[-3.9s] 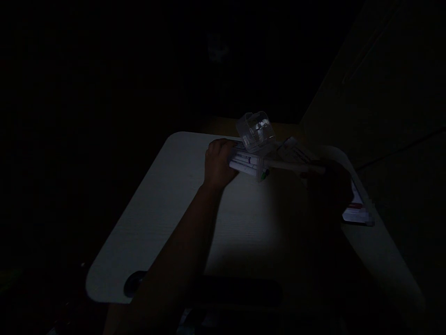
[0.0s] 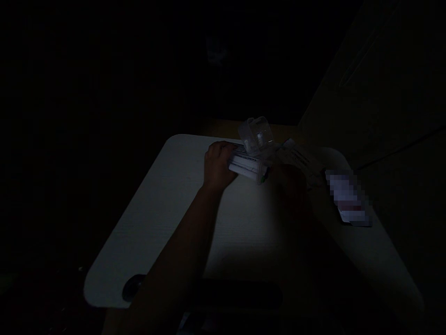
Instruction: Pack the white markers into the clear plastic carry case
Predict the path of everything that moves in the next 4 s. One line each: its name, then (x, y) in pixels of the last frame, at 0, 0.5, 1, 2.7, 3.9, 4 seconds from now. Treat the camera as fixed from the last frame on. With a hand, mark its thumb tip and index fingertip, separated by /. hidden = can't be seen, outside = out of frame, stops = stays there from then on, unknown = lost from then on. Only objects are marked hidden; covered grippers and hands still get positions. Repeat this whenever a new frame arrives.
white marker: hidden hidden (285, 166) hidden (248, 166) (246, 165)
right hand: (274, 182)/(272, 165) (279, 177)/(283, 168) (289, 173)/(293, 169) unknown

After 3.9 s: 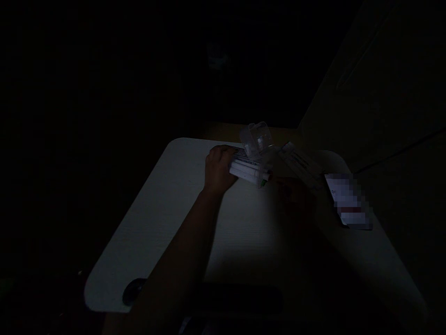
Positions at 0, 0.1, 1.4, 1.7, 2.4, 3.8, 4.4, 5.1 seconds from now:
white marker: hidden hidden (293, 172) (294, 174) (298, 179) (265, 175) (245, 171) (244, 170)
right hand: (279, 186)/(273, 181) (277, 188)/(268, 181) (295, 178)/(295, 172) unknown

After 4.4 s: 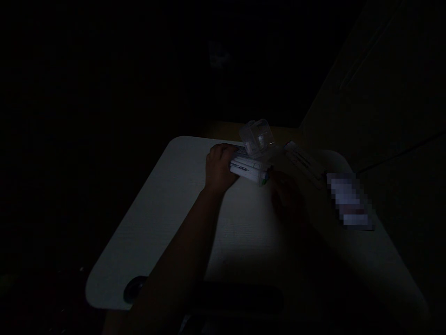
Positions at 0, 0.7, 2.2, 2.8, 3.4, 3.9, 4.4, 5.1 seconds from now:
white marker: hidden (301, 163) (312, 167) (278, 164) (268, 163) (255, 161) hidden hidden
right hand: (274, 190)/(267, 171) (298, 181)/(300, 172) (334, 171)/(353, 165) (300, 174)/(300, 160) (294, 177)/(291, 170) (281, 183)/(282, 163) unknown

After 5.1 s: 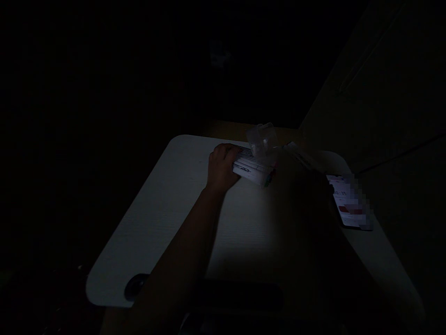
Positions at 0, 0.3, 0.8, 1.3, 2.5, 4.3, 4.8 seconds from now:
white marker: hidden (297, 165) (300, 173) (312, 177) (279, 168) hidden hidden
right hand: (292, 177)/(300, 168) (291, 176)/(297, 168) (299, 175)/(300, 168) (352, 171)/(354, 166) (296, 177)/(300, 173) (294, 175)/(298, 160) (299, 173)/(307, 165)

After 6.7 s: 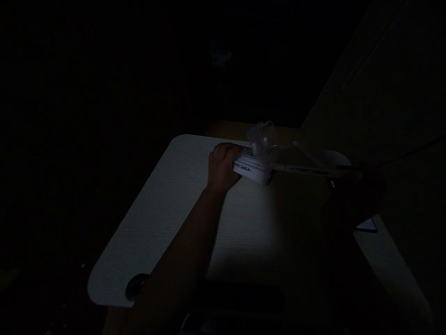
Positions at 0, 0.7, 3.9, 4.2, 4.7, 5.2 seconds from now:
white marker: (314, 171) (282, 169) hidden hidden hidden hidden
white marker: (311, 158) (311, 158) (305, 171) (305, 172) (329, 174) (307, 174)
right hand: (357, 170)/(359, 162) (304, 179)/(309, 170) (307, 174)/(308, 167) (306, 174)/(310, 165) (369, 173)/(386, 165) (335, 177)/(348, 164)

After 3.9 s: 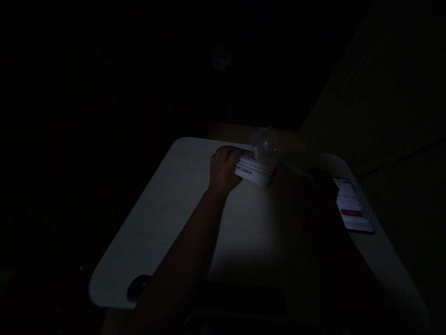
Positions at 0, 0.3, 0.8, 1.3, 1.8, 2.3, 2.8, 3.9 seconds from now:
clear plastic carry case: (254, 166) (253, 165) (252, 166) (252, 167) (252, 166) (252, 165) (252, 165) (248, 157)
white marker: (305, 174) (304, 175) (328, 177) (307, 177) (282, 174) (278, 172) (265, 169) hidden
right hand: (306, 177)/(307, 170) (305, 177)/(309, 168) (366, 177)/(383, 169) (334, 180)/(346, 167) (313, 180)/(315, 169) (307, 184)/(312, 176) (292, 188)/(291, 172) (294, 182)/(296, 167)

